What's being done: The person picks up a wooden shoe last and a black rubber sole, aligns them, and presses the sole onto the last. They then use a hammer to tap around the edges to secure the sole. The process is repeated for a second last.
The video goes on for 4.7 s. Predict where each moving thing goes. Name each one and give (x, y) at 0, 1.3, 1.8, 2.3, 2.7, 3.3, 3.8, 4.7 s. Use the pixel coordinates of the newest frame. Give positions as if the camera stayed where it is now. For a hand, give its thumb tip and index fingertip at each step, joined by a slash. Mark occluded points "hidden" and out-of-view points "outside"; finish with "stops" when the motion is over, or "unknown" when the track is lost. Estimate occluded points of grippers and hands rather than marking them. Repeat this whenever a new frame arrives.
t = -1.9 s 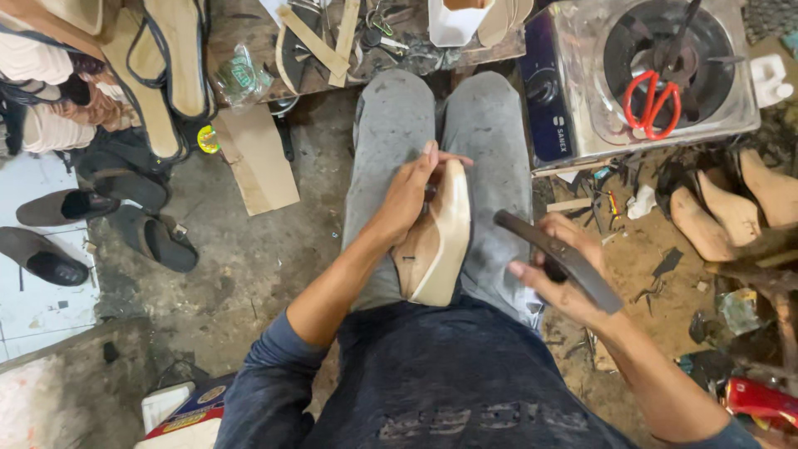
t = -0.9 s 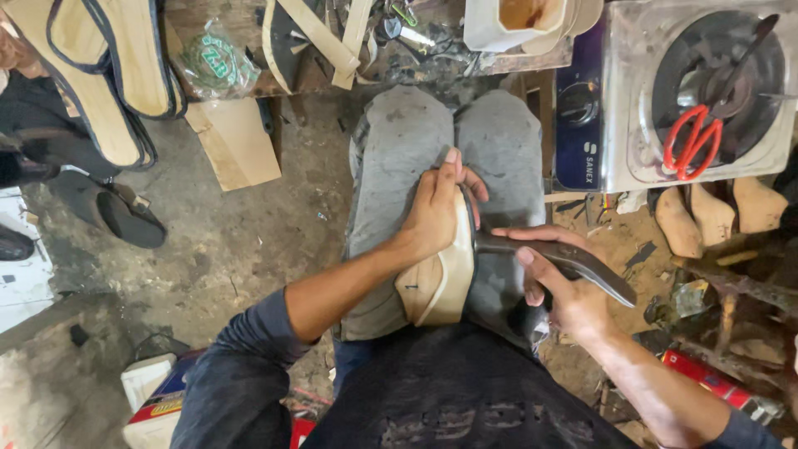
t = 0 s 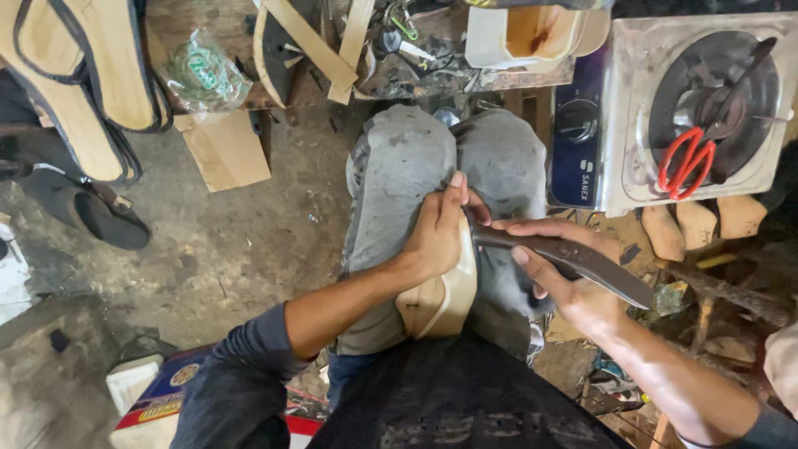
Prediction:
cream shoe with black sole on a wooden last: (444, 279) (515, 307) (507, 320) (500, 321) (489, 327) (472, 251) (467, 235) (469, 236)
cobbler's hammer with black handle: (559, 259) (628, 390) (624, 387) (609, 405) (614, 360) (571, 382) (575, 371) (567, 340)
left hand: (454, 177)/(481, 220) (622, 307)/(626, 293) (610, 336)/(609, 327) (588, 341)/(594, 338) (526, 349)/(544, 310) (484, 271)/(483, 249) (481, 269)/(466, 240) (484, 280)/(460, 234)
right hand: (524, 249)/(519, 228) (590, 372)/(598, 353) (593, 386)/(595, 363) (592, 404)/(594, 378) (568, 373)/(565, 351) (553, 379)/(548, 353) (546, 360)/(536, 337) (547, 331)/(539, 309)

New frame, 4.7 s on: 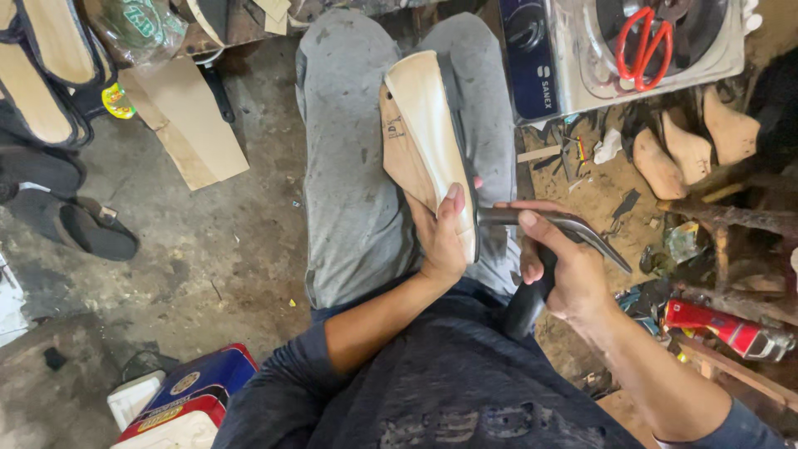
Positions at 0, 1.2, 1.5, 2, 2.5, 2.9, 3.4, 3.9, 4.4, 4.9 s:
cream shoe with black sole on a wooden last: (430, 152) (429, 155) (426, 154) (373, 125) (475, 143) (486, 140) (500, 144) (487, 97) (500, 111) (465, 123)
cobbler's hammer with black handle: (549, 239) (538, 163) (529, 136) (497, 278) (470, 290) stops
left hand: (451, 192)/(424, 157) (451, 196)/(427, 162) (448, 191)/(422, 159) (388, 189)/(339, 113) (322, 65)/(378, 15) (436, 51)/outside (467, 94)/outside (521, 171)/(521, 94) (516, 202)/(543, 164) (432, 159)/(438, 91)
right hand: (523, 227)/(513, 213) (500, 151)/(497, 144) (493, 118)/(491, 110) (477, 277)/(458, 246) (529, 192)/(509, 127) (437, 243)/(444, 193) (472, 249)/(459, 171) (515, 70)/(463, 50) (519, 17)/outside (501, 20)/(445, 1)

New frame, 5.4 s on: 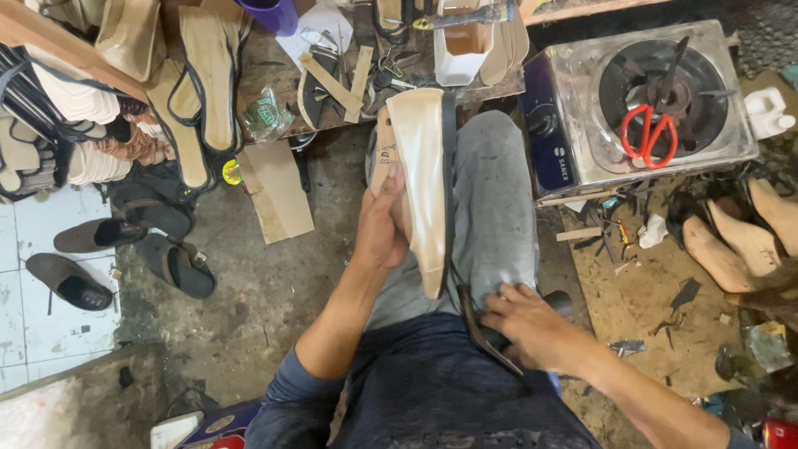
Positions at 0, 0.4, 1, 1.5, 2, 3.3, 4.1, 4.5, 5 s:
cream shoe with black sole on a wooden last: (418, 185) (461, 265) (449, 256) (448, 238) (447, 232) (441, 156) (489, 143) (513, 68) (502, 98)
cobbler's hammer with black handle: (489, 334) (579, 294) (534, 271) (538, 264) (569, 252) (543, 238) (501, 352) stops
left hand: (399, 175)/(415, 161) (456, 259)/(465, 198) (464, 207)/(467, 202) (463, 201)/(466, 194) (465, 208)/(468, 197) (453, 157)/(442, 152) (479, 101)/(484, 126) (459, 156)/(457, 53) (455, 143)/(448, 104)
right hand: (508, 356)/(484, 320) (548, 298)/(551, 281) (516, 254)/(508, 241) (521, 235)/(508, 226) (517, 214)/(511, 207) (536, 217)/(521, 194) (510, 236)/(534, 174) (552, 59)/(570, 18) (565, 46)/(541, 52)

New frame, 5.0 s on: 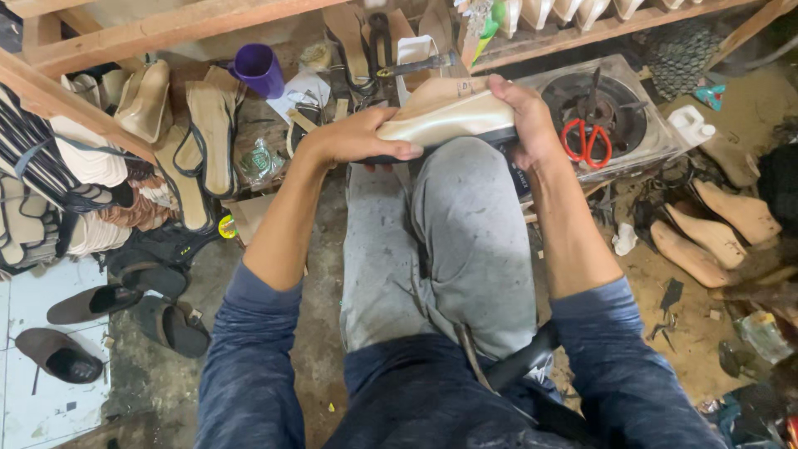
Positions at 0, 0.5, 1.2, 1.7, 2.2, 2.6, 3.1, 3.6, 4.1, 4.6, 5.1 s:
cream shoe with black sole on a wooden last: (451, 118) (430, 120) (410, 248) (422, 252) (420, 243) (420, 239) (419, 176) (420, 184) (417, 195) (432, 246) (440, 246)
cobbler's hammer with black handle: (496, 378) (496, 378) (504, 349) (523, 254) (507, 258) (499, 237) (505, 250) (543, 249) (535, 257) (539, 302) (545, 291)
left hand: (418, 154)/(411, 132) (408, 165)/(398, 136) (407, 251)/(405, 221) (430, 210)/(436, 203) (432, 216)/(435, 209) (425, 201)/(434, 199) (422, 162)/(417, 171) (434, 194)/(417, 198) (439, 214)/(424, 218) (416, 249)/(427, 241) (444, 268)/(434, 253)
right hand: (491, 74)/(476, 83) (455, 67)/(444, 77) (515, 361)/(486, 344) (506, 229)/(496, 218) (475, 219)/(466, 214) (472, 197)/(458, 195) (505, 214)/(483, 201) (503, 232)/(488, 218) (502, 230)/(485, 221) (521, 275)/(502, 272) (502, 273)/(491, 270)

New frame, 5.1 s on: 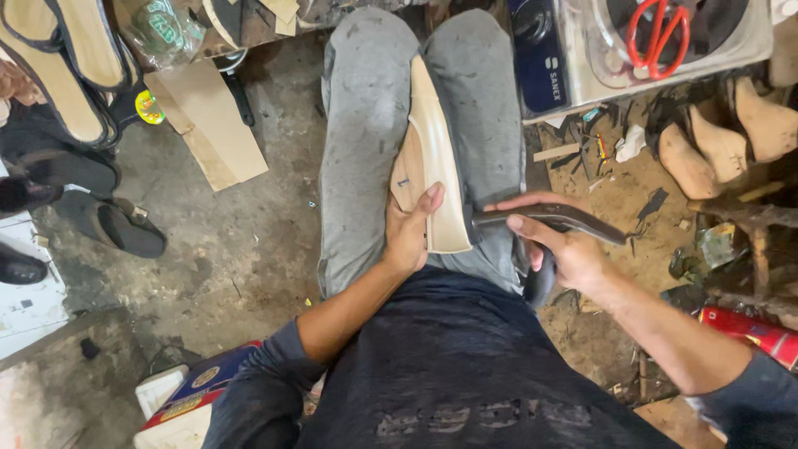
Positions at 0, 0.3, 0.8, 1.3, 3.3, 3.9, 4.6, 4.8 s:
cream shoe with black sole on a wooden last: (433, 162) (432, 165) (431, 171) (440, 171) (424, 40) (411, 51) stops
cobbler's hammer with black handle: (549, 227) (548, 213) (534, 196) (534, 144) (477, 82) (600, 115) (551, 103) (474, 103)
left hand: (436, 193)/(424, 168) (440, 196)/(422, 170) (439, 198)/(424, 173) (449, 200)/(431, 178) (337, 15)/(333, 2) (322, 27)/(320, 12) stops
right hand: (512, 222)/(497, 212) (506, 211)/(496, 200) (506, 183)/(497, 172) (498, 130)/(496, 121) (480, 111)/(484, 99) (538, 153)/(522, 126) (518, 138)/(510, 124) (482, 147)/(483, 123)

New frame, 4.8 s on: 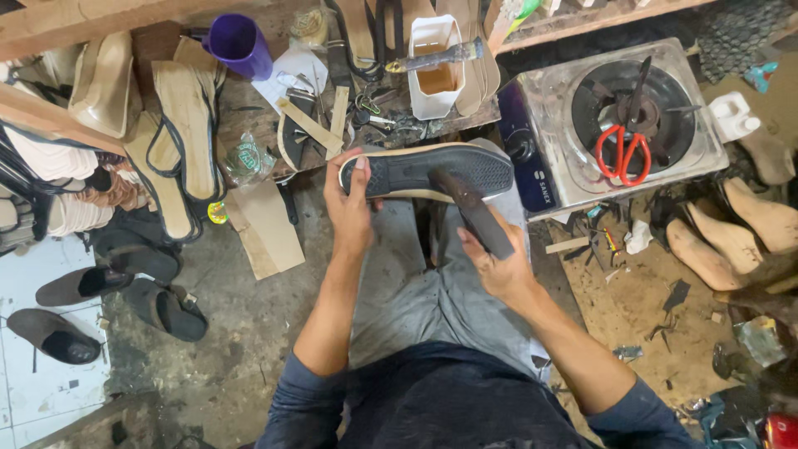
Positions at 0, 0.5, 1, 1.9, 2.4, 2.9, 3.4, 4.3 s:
cobbler's hammer with black handle: (474, 215) (573, 226) (553, 206) (546, 191) (523, 138) (493, 143) (544, 193) (540, 207)
right hand: (482, 247)/(483, 228) (537, 243)/(528, 230) (535, 227)/(527, 238) (505, 183)/(498, 160) (480, 165)/(468, 143) (449, 167)/(441, 150) (500, 205)/(492, 184) (501, 207)/(492, 185)

